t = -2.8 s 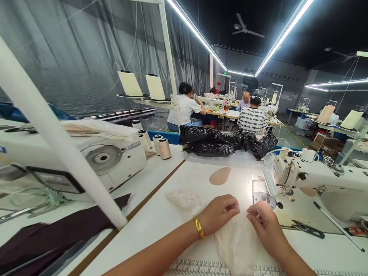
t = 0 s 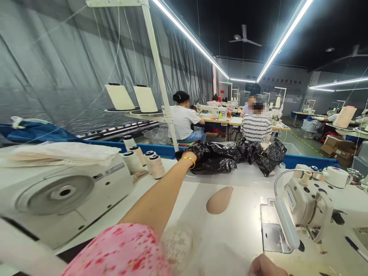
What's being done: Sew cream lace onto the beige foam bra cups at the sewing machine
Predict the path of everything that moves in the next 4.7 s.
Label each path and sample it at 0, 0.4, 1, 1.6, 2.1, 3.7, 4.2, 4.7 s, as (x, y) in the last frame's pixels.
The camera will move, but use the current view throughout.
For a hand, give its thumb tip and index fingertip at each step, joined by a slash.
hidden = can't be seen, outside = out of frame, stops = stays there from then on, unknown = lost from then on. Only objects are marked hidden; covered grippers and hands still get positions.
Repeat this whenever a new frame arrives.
pale beige foam bra cup: hidden (185, 171) (231, 259) (222, 216) (212, 193) (205, 192) stops

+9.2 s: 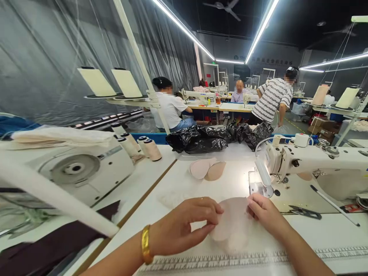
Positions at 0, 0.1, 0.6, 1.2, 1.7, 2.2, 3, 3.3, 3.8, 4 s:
sheer cream lace piece: (237, 238) (238, 239) (228, 236) (250, 202) (251, 191) (249, 188) (256, 201) stops
pale beige foam bra cup: (230, 218) (229, 219) (236, 217) (254, 198) (257, 192) (255, 190) (258, 188) stops
left hand: (212, 223)/(217, 230) (212, 226)/(216, 233) (236, 228)/(241, 213) (246, 209)/(245, 214) (253, 203)/(250, 210) (255, 200)/(255, 204) (259, 195)/(259, 196) unknown
right hand: (246, 199)/(248, 209) (247, 195)/(246, 208) (248, 217)/(242, 210) (262, 202)/(262, 211) (273, 202)/(265, 207) (270, 202)/(259, 200) (271, 198)/(267, 201) (271, 198)/(267, 201) (271, 198)/(267, 203) (270, 198)/(265, 200)

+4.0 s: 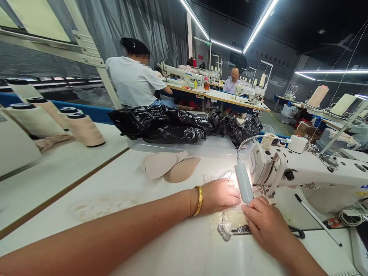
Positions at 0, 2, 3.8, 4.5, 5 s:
sheer cream lace piece: (233, 215) outside outside (247, 255) (244, 256)
pale beige foam bra cup: (240, 201) outside outside (245, 226) (243, 222)
left hand: (236, 207)/(238, 210) outside/(218, 266) unknown
right hand: (251, 213)/(244, 216) outside/(236, 243) (249, 257)/(242, 248) (255, 213)/(244, 217) (257, 212)/(245, 215)

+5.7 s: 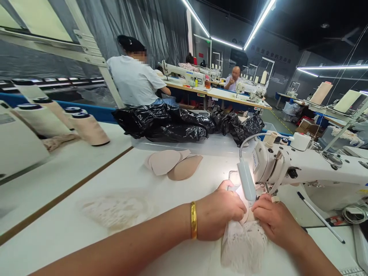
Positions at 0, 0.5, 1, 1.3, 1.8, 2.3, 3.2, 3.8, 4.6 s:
sheer cream lace piece: (244, 239) (245, 222) (245, 220) (245, 220) (246, 220) (237, 200) (240, 197) (237, 194) (238, 191)
pale beige foam bra cup: (242, 201) (239, 189) (239, 187) (239, 187) (240, 188) (238, 198) (242, 207) (239, 209) (240, 201)
right hand: (261, 212)/(256, 225) (267, 203)/(256, 202) (266, 201)/(257, 200) (266, 199)/(260, 198) (265, 200)/(261, 200) (249, 221)/(245, 213) (259, 205)/(251, 204) (252, 214)/(244, 217) (258, 205)/(248, 197)

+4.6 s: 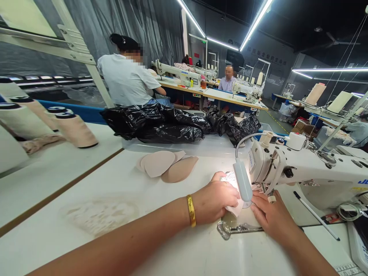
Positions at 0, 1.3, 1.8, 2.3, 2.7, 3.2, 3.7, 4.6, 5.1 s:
sheer cream lace piece: (235, 192) (234, 189) (234, 188) (232, 187) (225, 184) (226, 178) stops
patterned cream lace piece: (103, 215) (103, 215) (103, 215) (103, 215) (103, 215) (103, 215) (103, 215) outside hidden
pale beige foam bra cup: (237, 202) (238, 202) (237, 203) (239, 202) (236, 192) (234, 182) stops
left hand: (222, 205)/(228, 212) (223, 206)/(226, 212) (225, 208)/(232, 215) (231, 216)/(228, 219) (233, 222)/(228, 227) (234, 202)/(233, 208) (226, 253)/(230, 236) outside unknown
right hand: (255, 205)/(245, 198) (264, 198)/(259, 193) (263, 199)/(259, 199) (255, 216)/(250, 220) (252, 220)/(246, 226) (252, 210)/(244, 206) (253, 208)/(246, 204) outside/(199, 275) unknown

